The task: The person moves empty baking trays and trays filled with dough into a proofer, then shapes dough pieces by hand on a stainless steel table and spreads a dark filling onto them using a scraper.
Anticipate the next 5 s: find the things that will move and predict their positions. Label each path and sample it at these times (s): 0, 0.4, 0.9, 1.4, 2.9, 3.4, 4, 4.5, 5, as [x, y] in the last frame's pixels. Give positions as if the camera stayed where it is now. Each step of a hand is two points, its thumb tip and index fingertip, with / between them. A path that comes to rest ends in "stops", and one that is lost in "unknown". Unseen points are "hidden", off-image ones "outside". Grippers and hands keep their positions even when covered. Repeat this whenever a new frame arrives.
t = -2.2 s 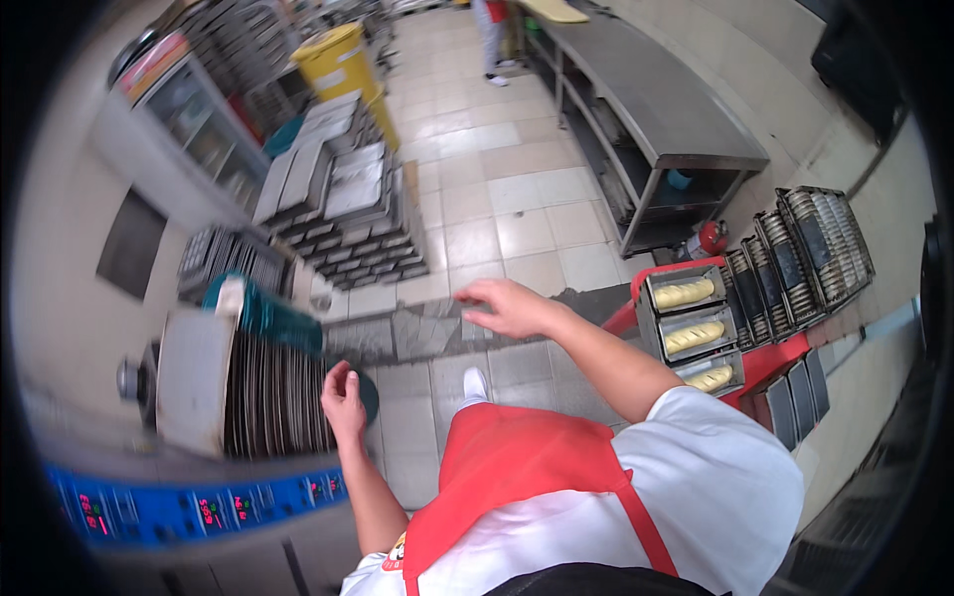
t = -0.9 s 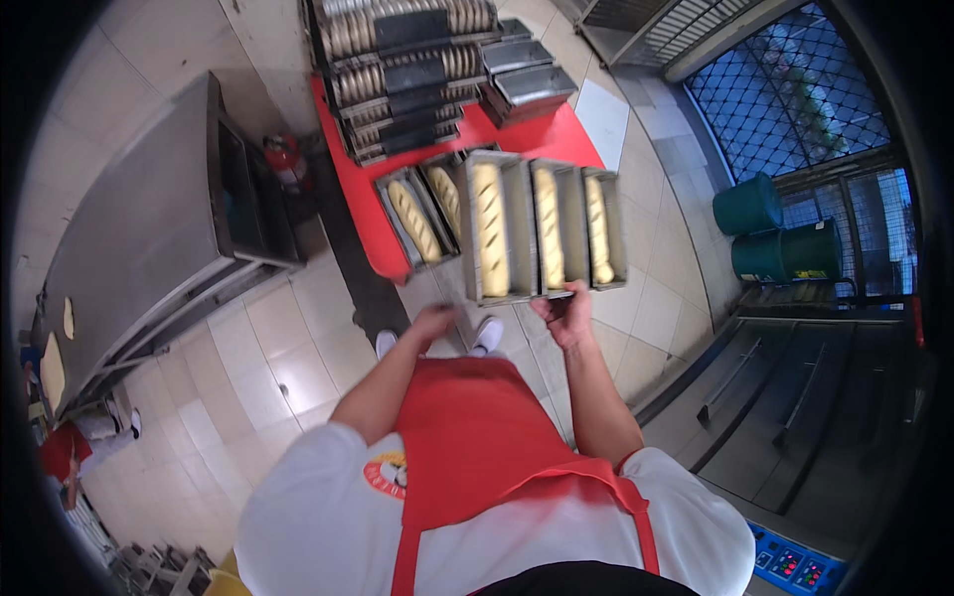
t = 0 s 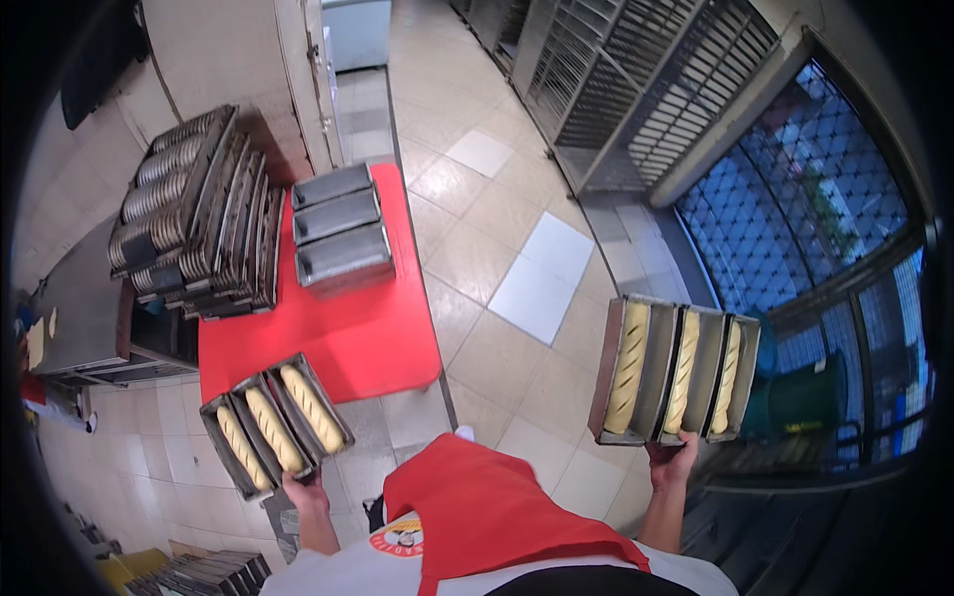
three-loaf metal pan with scored dough: [680, 372] [641, 231] [569, 118] [523, 52] [509, 28] [541, 33] [536, 23] stops
three-loaf metal pan with scored dough: [276, 428] [306, 320] [427, 106] [417, 41] [440, 7] [453, 13] [481, 27] [515, 34] [515, 30]
left hand: [292, 466]/[292, 455] [341, 388]/[326, 373] [446, 140]/[435, 138] [424, 53]/[420, 55] [438, 3]/[439, 7] [452, 4]/[450, 10] [471, 22]/[472, 25] [505, 34]/[504, 37] [535, 31]/[535, 34]
right hand: [686, 429]/[674, 416] [657, 274]/[642, 269] [590, 149]/[577, 150] [538, 70]/[529, 76] [502, 39]/[497, 40] [541, 40]/[540, 46] [490, 30]/[489, 35] [447, 31]/[445, 36] [434, 17]/[431, 21]

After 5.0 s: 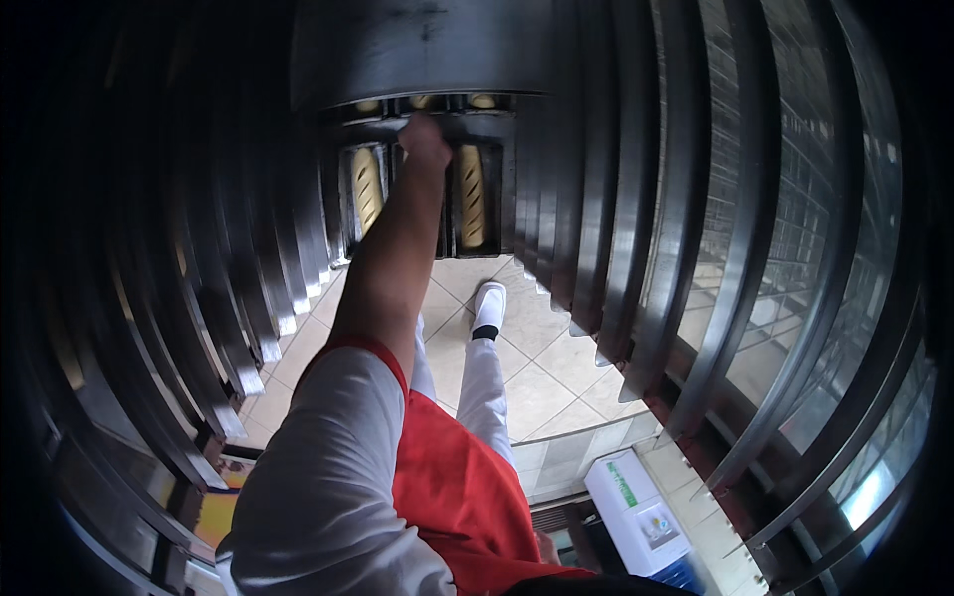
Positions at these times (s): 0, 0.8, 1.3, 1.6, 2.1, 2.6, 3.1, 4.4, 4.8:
flat metal baking sheet: [422, 48] [407, 33] [400, 146] [417, 215] [423, 182] [423, 182] hidden hidden hidden
left hand: [421, 114]/[425, 116] [397, 77]/[393, 86] [377, 228]/[377, 214] [409, 286]/[400, 278] [410, 304]/[402, 294] [423, 431]/[410, 424] [653, 355]/[645, 351] [800, 333]/[797, 333] [837, 362]/[836, 356]
right hand: [537, 527]/[531, 522] [517, 531]/[516, 524] [532, 522]/[528, 513] [548, 529]/[547, 517] [550, 532]/[547, 523] [599, 496]/[595, 489] [674, 481]/[674, 476] [776, 428]/[774, 428] [794, 415]/[792, 413]

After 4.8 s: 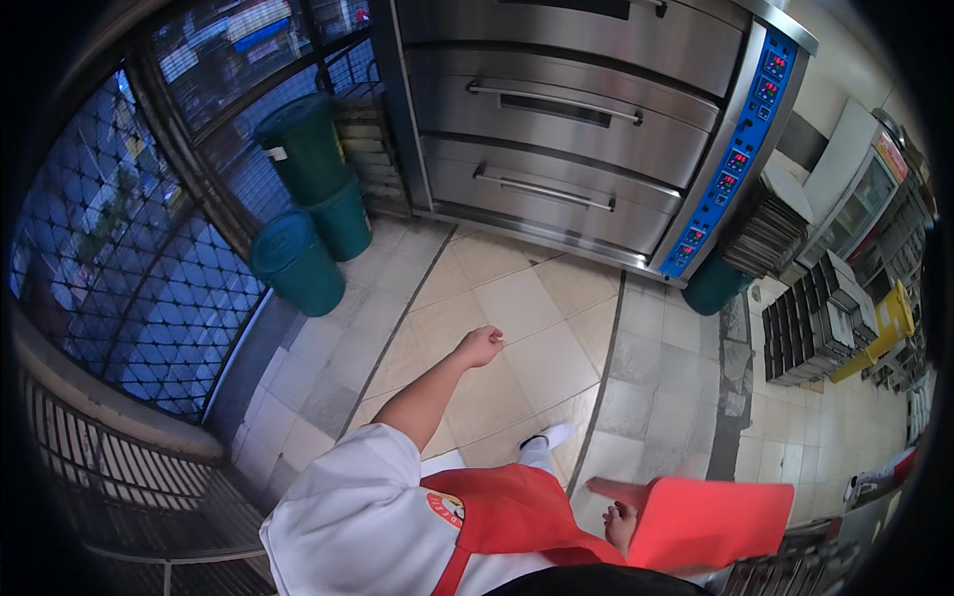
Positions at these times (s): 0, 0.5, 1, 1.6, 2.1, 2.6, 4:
left hand: [503, 346]/[498, 339] [523, 349]/[514, 356] [755, 295]/[753, 296] [807, 357]/[802, 356] [853, 374]/[849, 372] [915, 341]/[913, 339] unknown
right hand: [612, 508]/[614, 502] [752, 358]/[755, 350] [806, 398]/[808, 402] [864, 435]/[862, 441] [842, 471]/[835, 477] [862, 460]/[858, 463] [926, 312]/[928, 304]

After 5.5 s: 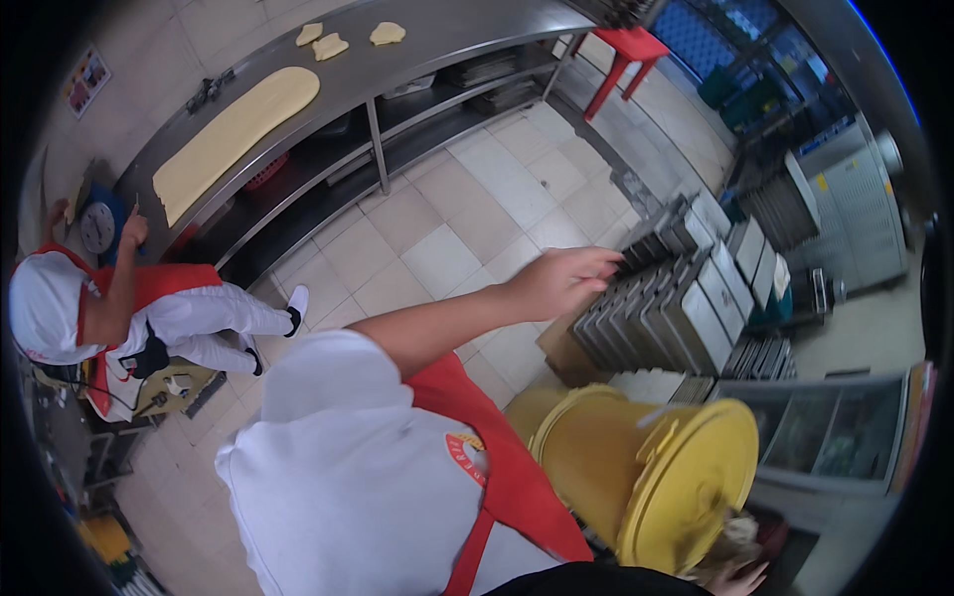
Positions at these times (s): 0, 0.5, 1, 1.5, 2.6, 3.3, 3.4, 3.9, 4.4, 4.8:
rounded piece of dough: [388, 33] [388, 33] [388, 33] [387, 31] outside [527, 17] stops
left hand: [603, 288]/[610, 270] [552, 140]/[593, 166] [479, 76]/[480, 77] [415, 35]/[404, 26] outside [540, 31]/[524, 22] [547, 30]/[532, 22] [529, 23]/[515, 20] [509, 1]/outside [431, 48]/[421, 47]
right hand: [745, 552]/[769, 558] [528, 187]/[540, 154] [571, 169]/[578, 180] [527, 36]/[528, 41] outside [543, 22]/[536, 18] [544, 22]/[536, 16] [530, 21]/[525, 23] [528, 18]/[520, 14] [524, 31]/[515, 16]

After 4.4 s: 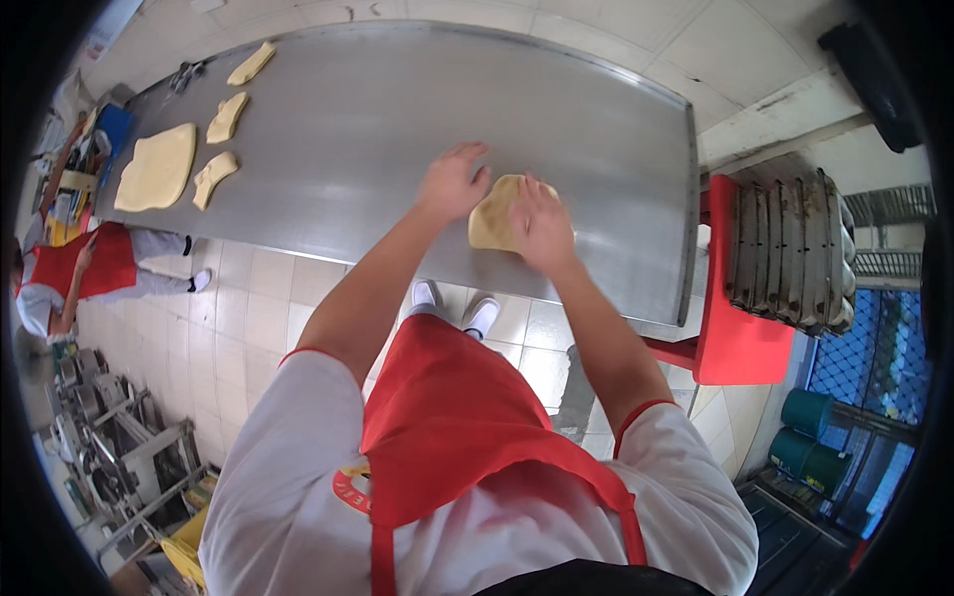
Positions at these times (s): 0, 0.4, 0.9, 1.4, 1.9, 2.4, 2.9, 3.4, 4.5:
bent piece of dough: [213, 177] [213, 177] [225, 178] [268, 144] [341, 162] [342, 185] [399, 250] [470, 272] [374, 194]
left hand: [488, 171]/[484, 152] [255, 226]/[253, 213] [218, 184]/[224, 178] [242, 124]/[267, 124] [315, 129]/[350, 132] [320, 148]/[348, 165] [337, 154]/[324, 131] [276, 387]/[306, 360] [354, 226]/[363, 194]
right hand: [510, 229]/[524, 201] [479, 249]/[510, 199] [325, 206]/[333, 189] [284, 144]/[300, 137] [355, 128]/[355, 141] [345, 152]/[359, 174] [396, 220]/[420, 236] [467, 245]/[479, 258] [379, 218]/[394, 195]

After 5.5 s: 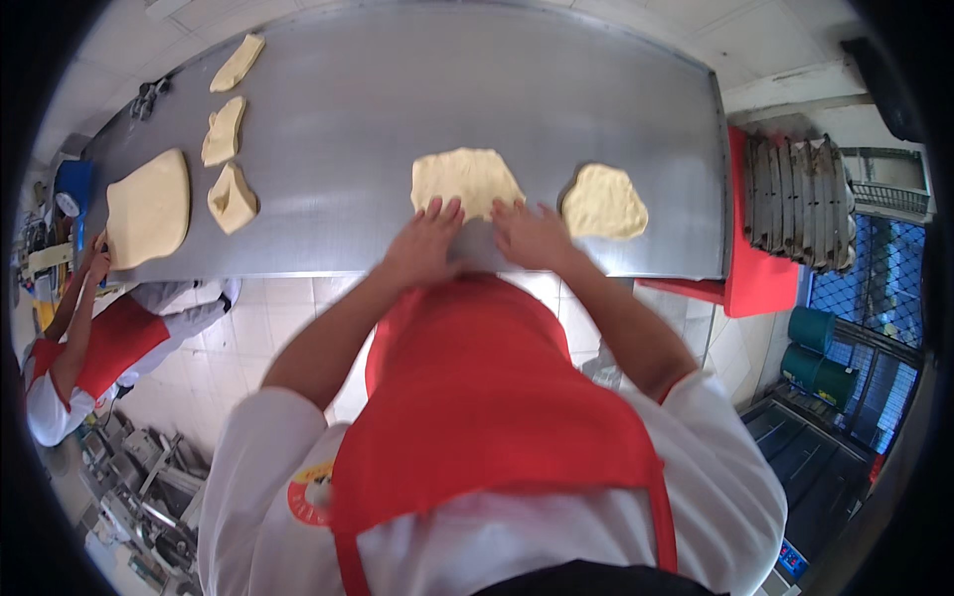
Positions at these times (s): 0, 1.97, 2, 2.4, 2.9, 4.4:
folded piece of dough: [231, 198] [555, 152] [579, 126] [592, 109] [607, 103] [447, 47]
lumpy rectangular piece of dough: [224, 131] [224, 131] [224, 131] [224, 131] [224, 131] [334, 102]
left hand: [464, 261]/[459, 211] [566, 89]/[556, 104] [581, 83]/[568, 94] [581, 147]/[575, 128] [593, 130]/[601, 98] [265, 70]/[289, 69]
right hand: [502, 243]/[503, 224] [570, 104]/[572, 112] [582, 98]/[586, 105] [599, 141]/[591, 124] [606, 112]/[605, 95] [299, 80]/[311, 81]

